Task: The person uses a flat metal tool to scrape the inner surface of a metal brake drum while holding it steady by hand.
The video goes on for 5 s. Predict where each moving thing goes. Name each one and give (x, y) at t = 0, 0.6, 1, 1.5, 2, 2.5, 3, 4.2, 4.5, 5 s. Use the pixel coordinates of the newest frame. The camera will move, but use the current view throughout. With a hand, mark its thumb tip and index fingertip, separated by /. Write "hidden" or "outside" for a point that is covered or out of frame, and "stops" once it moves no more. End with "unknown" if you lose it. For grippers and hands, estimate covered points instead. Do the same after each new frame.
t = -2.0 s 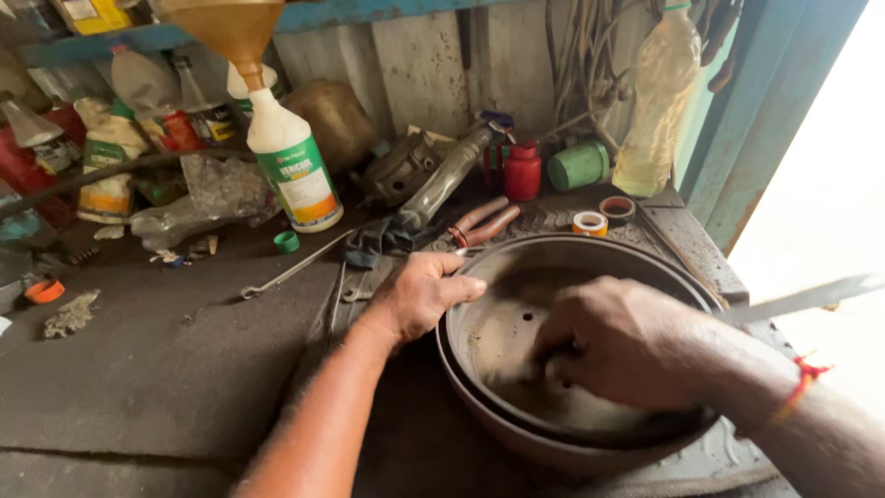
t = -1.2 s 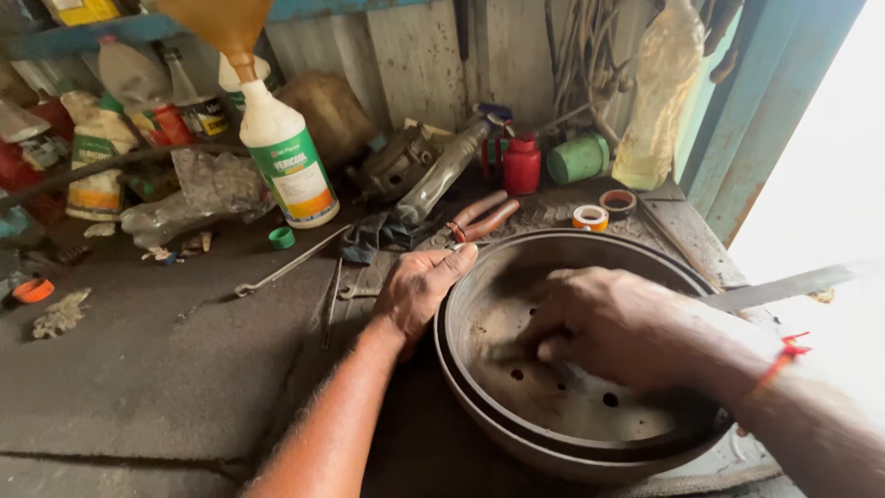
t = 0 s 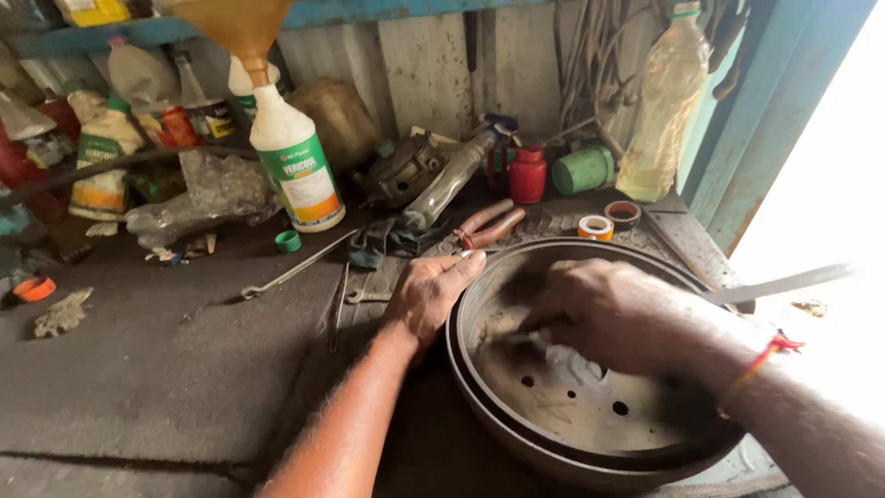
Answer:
flat metal hacksaw blade: (691, 300) (670, 305) (670, 308) (697, 294) (722, 314) (749, 321) (738, 309) (698, 306) (703, 303) (733, 311)
left hand: (478, 254)/(493, 279) (478, 256)/(493, 276) (476, 253)/(492, 276) (477, 252)/(494, 276) (480, 253)/(497, 275) (476, 251)/(491, 272) (472, 252)/(486, 277) (482, 253)/(496, 279) (480, 261)/(496, 270) (478, 253)/(474, 289)
right hand: (542, 342)/(523, 327) (533, 330)/(514, 314) (535, 335)/(514, 316) (544, 331)/(535, 311) (546, 358)/(530, 329) (582, 358)/(563, 341) (579, 339)/(562, 323) (537, 334)/(526, 315) (566, 312)/(542, 296) (586, 330)/(565, 302)

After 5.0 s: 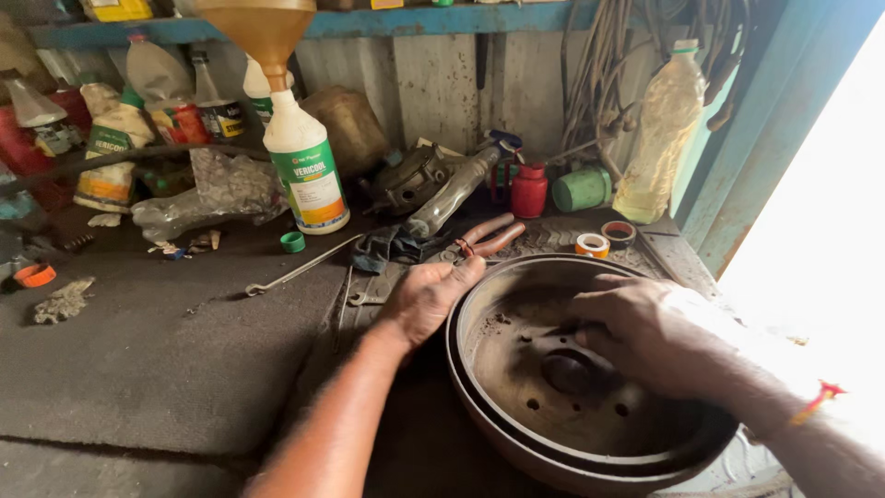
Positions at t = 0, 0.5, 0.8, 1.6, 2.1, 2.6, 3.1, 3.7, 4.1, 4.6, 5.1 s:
flat metal hacksaw blade: (719, 332) (678, 353) (670, 353) (757, 339) (764, 326) (724, 303) (681, 285) (679, 272) (642, 301) (650, 301) (772, 263)
left hand: (477, 265)/(471, 300) (478, 278)/(492, 283) (471, 287)/(501, 275) (482, 282)/(499, 274) (479, 283)/(493, 288) (479, 280)/(492, 283) (483, 279)/(503, 281) (482, 277)/(499, 279) (479, 278)/(488, 293) (483, 273)/(481, 298) (475, 272)/(482, 290)
right hand: (578, 344)/(559, 317) (546, 369)/(535, 355) (531, 372)/(519, 346) (586, 358)/(574, 330) (597, 351)/(595, 333) (580, 327)/(578, 312) (548, 325)/(536, 304) (549, 323)/(536, 296) (536, 352)/(515, 324) (534, 335)/(512, 302) (594, 293)/(590, 271)

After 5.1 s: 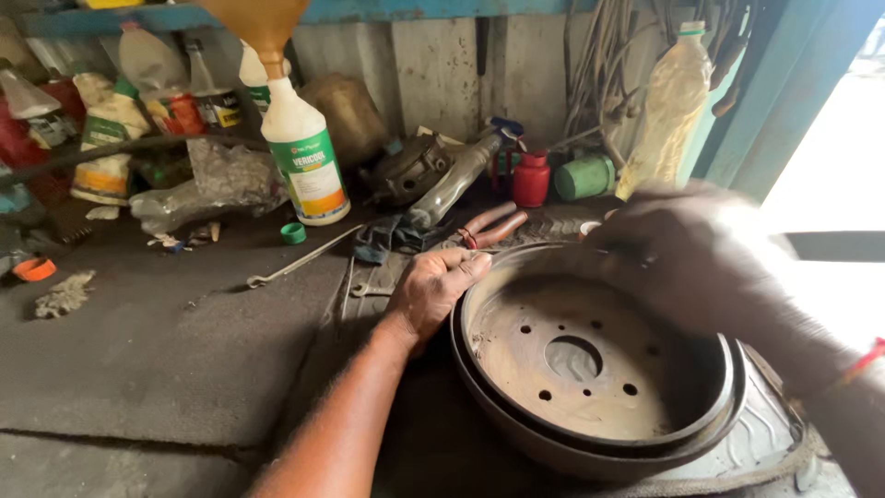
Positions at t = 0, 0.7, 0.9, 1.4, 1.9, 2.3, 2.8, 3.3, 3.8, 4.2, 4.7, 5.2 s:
flat metal hacksaw blade: (788, 246) (683, 318) (683, 310) (685, 303) (671, 304) (694, 286) (683, 301) (674, 304) (681, 303) (718, 279) (671, 291) (709, 300)
left hand: (483, 260)/(490, 278) (492, 264)/(504, 285) (491, 260)/(498, 283) (490, 259)/(500, 277) (489, 259)/(498, 281) (488, 259)/(498, 279) (486, 256)/(498, 274) (485, 257)/(498, 275) (486, 258)/(498, 276) (468, 240)/(521, 232) (483, 241)/(525, 232) (480, 250)/(511, 263)
right hand: (605, 280)/(600, 258) (543, 359)/(522, 332) (542, 344)/(516, 312) (549, 350)/(533, 321) (539, 348)/(517, 320) (545, 310)/(522, 286) (552, 344)/(533, 319) (536, 342)/(517, 313) (534, 342)/(512, 315) (559, 293)/(535, 263) (531, 324)/(521, 314) (550, 358)/(526, 337)

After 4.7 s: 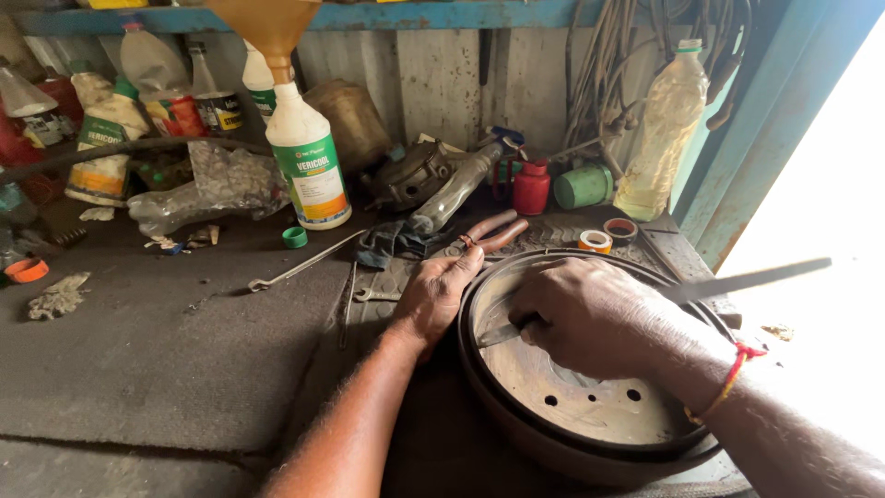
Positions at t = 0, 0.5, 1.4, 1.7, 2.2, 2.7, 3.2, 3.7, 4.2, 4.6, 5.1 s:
flat metal hacksaw blade: (664, 296) (701, 305) (667, 334) (674, 324) (677, 322) (718, 346) (753, 341) (748, 325) (744, 286) (758, 284) (703, 328)
left hand: (481, 244)/(521, 236) (477, 254)/(506, 268) (479, 263)/(488, 286) (480, 263)/(489, 285) (476, 262)/(488, 286) (480, 261)/(486, 287) (481, 262)/(490, 283) (482, 264)/(491, 284) (480, 272)/(495, 284) (491, 273)/(503, 266) (485, 280)/(500, 278)
right hand: (528, 328)/(517, 318) (546, 362)/(522, 340) (538, 347)/(524, 329) (535, 341)/(521, 320) (539, 338)/(519, 317) (582, 373)/(559, 357) (587, 367)/(567, 350) (580, 327)/(565, 305) (598, 293)/(583, 264) (593, 336)/(573, 322) (555, 361)/(545, 343)

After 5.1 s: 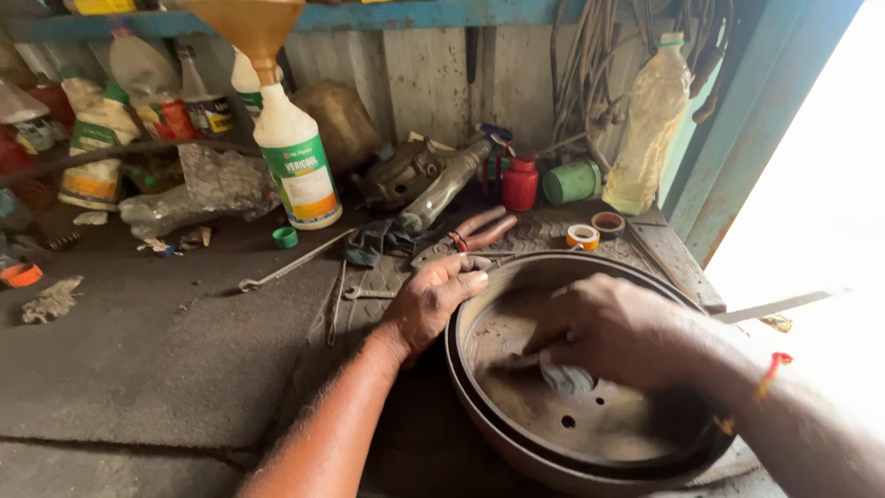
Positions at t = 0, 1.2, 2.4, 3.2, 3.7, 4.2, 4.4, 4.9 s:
flat metal hacksaw blade: (698, 324) (696, 301) (690, 301) (700, 307) (695, 302) (672, 313) (700, 303) (695, 311)
left hand: (480, 278)/(495, 276) (481, 275)/(494, 292) stops
right hand: (550, 358)/(541, 341) (540, 342)/(525, 321) (537, 333)/(517, 315) (546, 331)/(532, 308) (544, 328)/(535, 310) (538, 328)/(525, 307) (547, 323)/(532, 304) (550, 322)/(534, 303)

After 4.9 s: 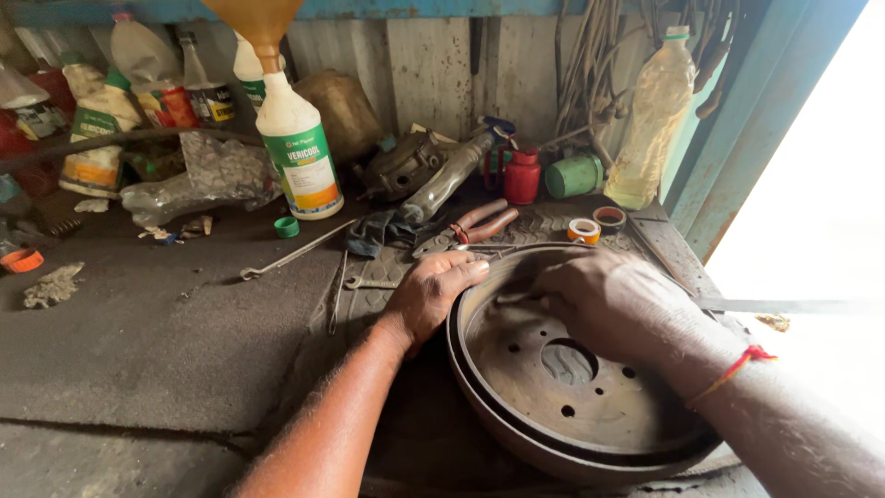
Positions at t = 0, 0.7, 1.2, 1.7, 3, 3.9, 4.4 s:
flat metal hacksaw blade: (694, 303) (688, 313) (692, 308) (719, 317) (715, 325) (690, 309) (693, 305)
right hand: (551, 312)/(535, 294) (552, 307)/(521, 304) (551, 298)/(520, 291) (565, 345)/(522, 331) (561, 384)/(528, 380) (542, 347)/(529, 350) (542, 349)/(529, 356)

